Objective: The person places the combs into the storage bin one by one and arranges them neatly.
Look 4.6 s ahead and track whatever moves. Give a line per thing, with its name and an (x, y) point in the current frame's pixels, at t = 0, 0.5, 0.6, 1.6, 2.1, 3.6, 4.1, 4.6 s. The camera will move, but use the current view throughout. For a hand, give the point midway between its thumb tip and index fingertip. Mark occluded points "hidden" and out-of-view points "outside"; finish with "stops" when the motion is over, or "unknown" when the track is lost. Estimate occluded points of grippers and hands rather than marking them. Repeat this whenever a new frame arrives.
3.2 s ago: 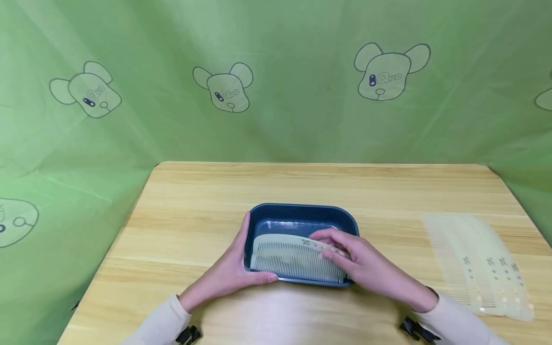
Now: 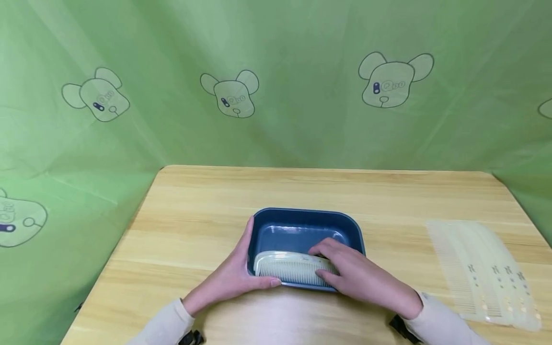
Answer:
translucent cream plastic comb: (461, 267) (461, 267) (461, 267) (461, 267) (461, 267) (461, 267) (452, 260) (441, 260)
right hand: (324, 261) (325, 260) (326, 259) (366, 246) (388, 245) (456, 251) (465, 256) (455, 251)

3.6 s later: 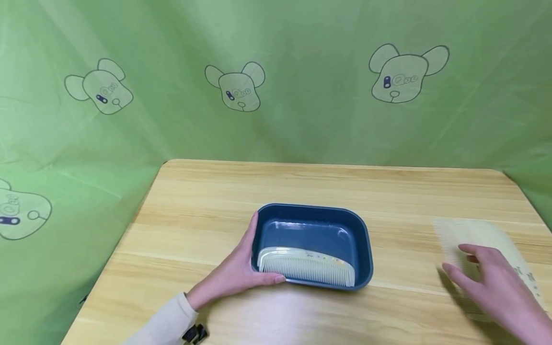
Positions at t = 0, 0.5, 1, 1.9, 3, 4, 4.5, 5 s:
translucent cream plastic comb: (460, 255) (463, 263) (451, 263) (444, 255) (419, 241) (364, 242) (342, 248) (323, 251)
right hand: (463, 251) (472, 256) (463, 251) (459, 241) (436, 233) (387, 233) (365, 241) (346, 243)

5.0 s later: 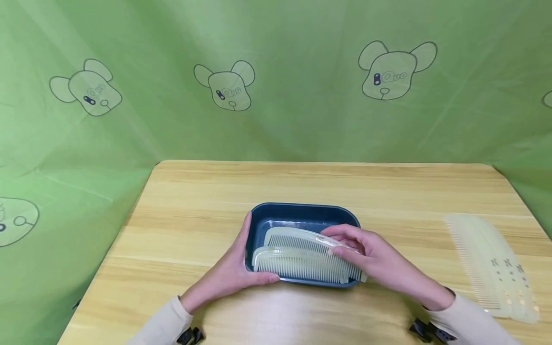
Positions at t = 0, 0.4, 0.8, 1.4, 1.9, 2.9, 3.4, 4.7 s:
translucent cream plastic comb: (315, 249) (304, 258) (301, 262) stops
right hand: (339, 240) (329, 244) (324, 247) (322, 250) (322, 252) (325, 243) (364, 231) (455, 240)

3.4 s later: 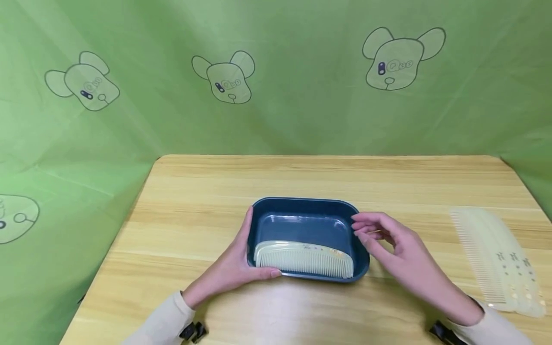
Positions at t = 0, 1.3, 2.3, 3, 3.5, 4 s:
translucent cream plastic comb: (488, 255) (488, 255) (488, 255) (485, 254) (482, 251) (465, 249)
right hand: (367, 226) (460, 234) (486, 249) (492, 247) (497, 244) (482, 235)

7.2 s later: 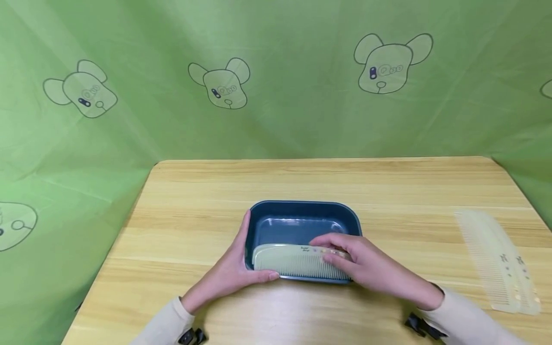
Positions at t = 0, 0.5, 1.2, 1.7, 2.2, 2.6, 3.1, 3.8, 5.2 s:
right hand: (328, 249) (324, 247) (322, 250) (322, 247) (342, 231) (375, 229) (428, 233) (473, 238) (500, 248)

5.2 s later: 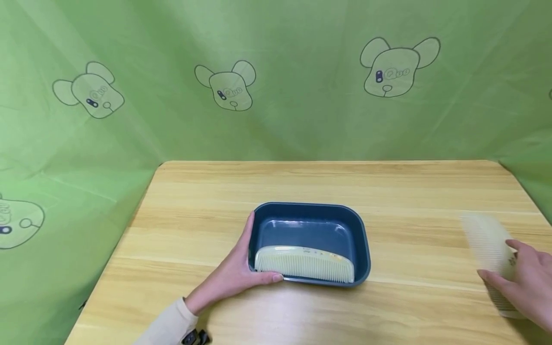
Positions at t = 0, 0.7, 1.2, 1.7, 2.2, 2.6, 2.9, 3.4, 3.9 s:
translucent cream plastic comb: (496, 259) (489, 257) (464, 251) (437, 238) (403, 233) (372, 235) (358, 237) (335, 254) (320, 256)
right hand: (506, 253) (504, 244) (479, 239) (456, 232) (427, 228) (401, 232) (389, 233) (369, 239) (355, 242)

